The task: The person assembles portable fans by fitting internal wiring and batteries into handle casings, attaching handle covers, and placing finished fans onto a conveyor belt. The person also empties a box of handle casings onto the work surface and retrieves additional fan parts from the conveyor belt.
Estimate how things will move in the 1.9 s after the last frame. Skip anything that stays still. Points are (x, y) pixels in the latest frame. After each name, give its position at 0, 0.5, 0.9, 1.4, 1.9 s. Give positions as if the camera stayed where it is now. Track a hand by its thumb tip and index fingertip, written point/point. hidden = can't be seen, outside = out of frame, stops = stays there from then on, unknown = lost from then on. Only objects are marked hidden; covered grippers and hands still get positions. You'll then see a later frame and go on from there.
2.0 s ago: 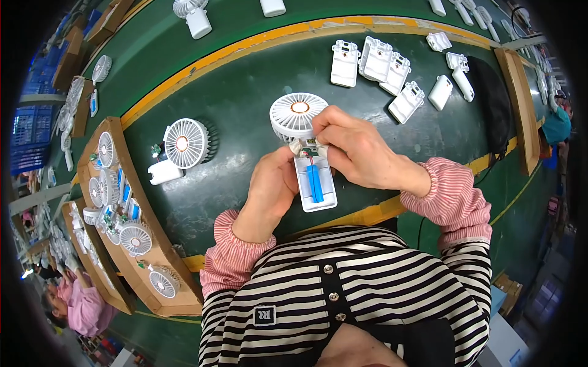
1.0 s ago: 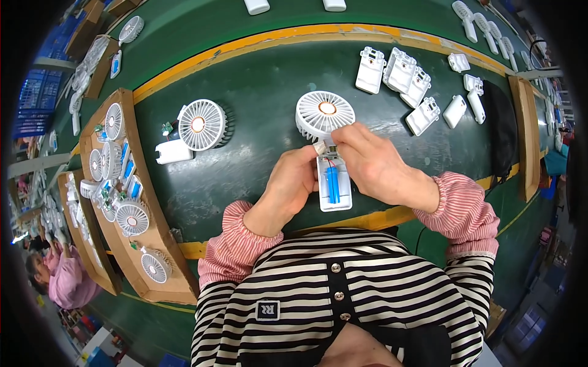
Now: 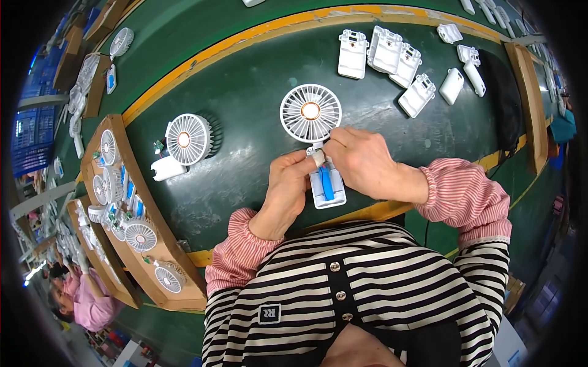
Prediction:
white handheld fan with blue battery: (317, 143) (318, 141) (307, 145) (293, 141) (304, 144)
white handle cover: (352, 54) (352, 54) (352, 54) (344, 48) (352, 139)
left hand: (319, 155)/(326, 154) (314, 148)/(324, 145) (311, 156)/(318, 150) (302, 151)/(309, 146) (310, 157)/(319, 149)
right hand: (338, 162)/(338, 156) (340, 157)/(338, 152) (332, 152)/(333, 144) (349, 79)/(344, 58) (365, 159)/(369, 133)

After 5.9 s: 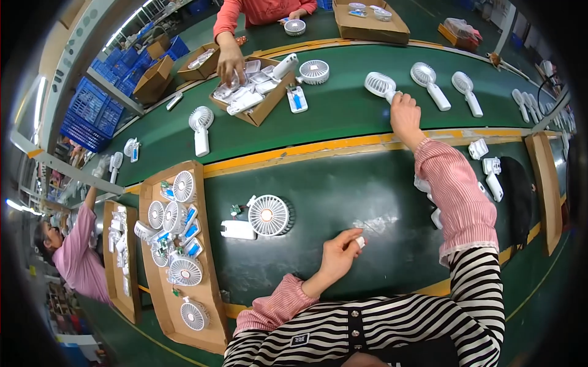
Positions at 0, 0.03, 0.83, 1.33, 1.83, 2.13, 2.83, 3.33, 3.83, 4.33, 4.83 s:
white handheld fan with blue battery: (389, 93) (391, 91) (425, 93) stops
white handheld fan with blue battery: (307, 83) (307, 83) (316, 85) (345, 166) (346, 206) (341, 215) (351, 223) (337, 216) stops
white handle cover: hidden hidden (247, 113) (247, 113) (247, 113) (247, 113) (247, 113) (247, 113) (279, 102) hidden hidden
small open cardboard box: (252, 92) (252, 92) (252, 92) (252, 92) (252, 92) (252, 92) (252, 92) (252, 92) (252, 92) (252, 92) (342, 73)
pile of white handle casings: (250, 87) (250, 87) (250, 87) (250, 87) (250, 87) (250, 87) (250, 87) (250, 87) (250, 87) (250, 87) (343, 71)
left hand: (356, 240)/(360, 230) (357, 240)/(361, 230) (356, 242)/(360, 233) (322, 208)/(337, 201) (337, 221)/(342, 219) (341, 231)/(340, 224) (351, 234)/(354, 228) (339, 225)/(343, 224) (341, 230)/(344, 227) stops
right hand: (396, 108)/(398, 98) (396, 105)/(399, 95) (314, 112)/(322, 102) (350, 211)/(358, 185) (354, 181)/(367, 155) (355, 185)/(360, 163) (364, 194)/(357, 179) (316, 148)/(317, 143) (293, 111)/(290, 105) (368, 62)/(373, 64) (379, 76)/(381, 68)

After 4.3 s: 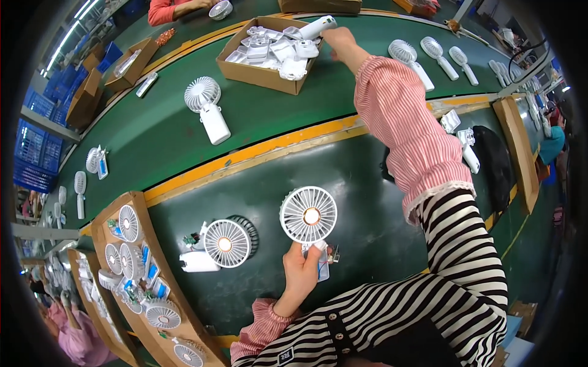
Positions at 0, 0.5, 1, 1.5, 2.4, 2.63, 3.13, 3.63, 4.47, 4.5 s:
white handheld fan with blue battery: (311, 231) (308, 234) (297, 227) (313, 161) (320, 152) (317, 181) (315, 233) (316, 234) (380, 230) (378, 228)
small open cardboard box: (270, 55) (287, 56) (440, 105) (475, 110) (511, 106) (463, 92) (203, 91) (181, 61) hidden hidden
pile of white handle casings: (274, 50) (289, 52) (423, 107) (432, 135) (408, 196) (408, 196) (408, 196) (408, 196) (423, 184) (419, 180)
left hand: (316, 245)/(319, 237) (315, 246)/(316, 238) (307, 235)/(307, 232) (321, 164)/(320, 161) (327, 156)/(329, 154) (325, 191)/(328, 187) (322, 241)/(326, 237) (323, 248)/(326, 240) (384, 241)/(382, 235) (383, 238)/(382, 233)
right hand: (320, 37)/(325, 39) (333, 52)/(335, 43) (470, 102)/(464, 100) (486, 127)/(490, 112) (511, 139)/(518, 130) (502, 109)/(493, 100) (264, 53)/(264, 60) (325, 56)/(327, 51) (419, 250)/(432, 224) (419, 245)/(433, 220)

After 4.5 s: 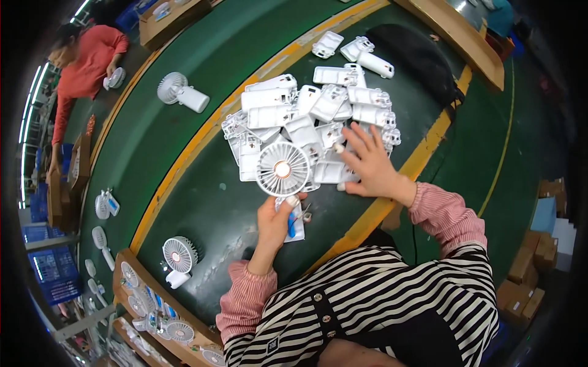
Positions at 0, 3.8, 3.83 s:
white handheld fan with blue battery: (287, 189) (238, 235) (238, 234)
pile of white handle casings: (312, 122) (289, 128) (289, 128)
left hand: (293, 197)/(296, 191) (245, 237)/(251, 228) (245, 237)/(250, 229)
right hand: (349, 184)/(345, 153) (257, 246)/(246, 241) (258, 247)/(248, 242)

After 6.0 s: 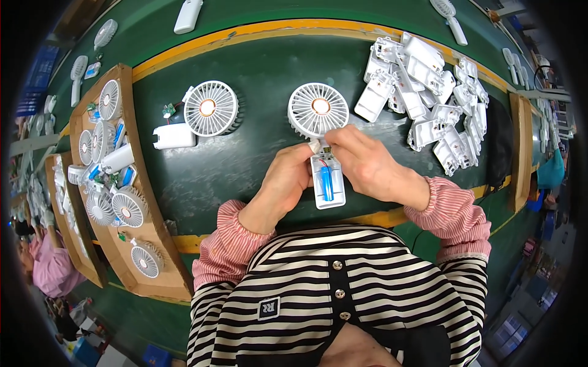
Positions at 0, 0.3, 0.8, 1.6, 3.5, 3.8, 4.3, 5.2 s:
white handheld fan with blue battery: (322, 142) (320, 141) (327, 134) (324, 137) (323, 140) (313, 140) (317, 142) (299, 139)
white handle cover: (374, 97) (374, 97) (374, 97) (374, 97) (374, 97) (381, 93) (365, 143) (328, 169)
left hand: (312, 142)/(326, 143) (315, 150)/(326, 149) (320, 157)/(325, 149) (319, 154)/(324, 150) (317, 157)/(321, 151) (316, 154)/(322, 149) (320, 156)/(325, 150) (300, 136)/(322, 141)
right hand: (344, 164)/(342, 155) (338, 169)/(338, 160) (340, 166)/(342, 160) (358, 138)/(365, 123) (355, 155)/(358, 130) (373, 115)/(387, 91) (368, 168)/(380, 140) (337, 193)/(345, 164)

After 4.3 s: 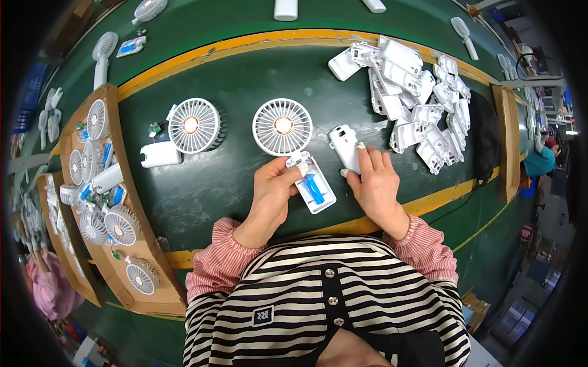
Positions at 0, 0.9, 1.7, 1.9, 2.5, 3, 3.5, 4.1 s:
white handheld fan with blue battery: (295, 153) (275, 152) (286, 149) (291, 145) (299, 146) outside outside outside
white handle cover: (346, 150) (312, 178) (312, 179) (310, 179) (313, 178) (323, 32) hidden hidden
white handheld fan with blue battery: (142, 23) (142, 23) (142, 23) (142, 23) (142, 23) (142, 23) outside (111, 32)
left hand: (303, 166)/(308, 159) (282, 148)/(304, 151) (303, 156)/(310, 158) (296, 157)/(305, 151) (307, 167)/(309, 150) (289, 164)/(292, 147) (294, 161)/(298, 149) (287, 142)/(298, 134)
right hand: (352, 174)/(362, 145) (321, 201)/(327, 172) (317, 200)/(325, 170) (313, 187)/(322, 171) (305, 185)/(300, 177) (330, 48)/(333, 31) (229, 7)/outside (255, 25)/(237, 9)

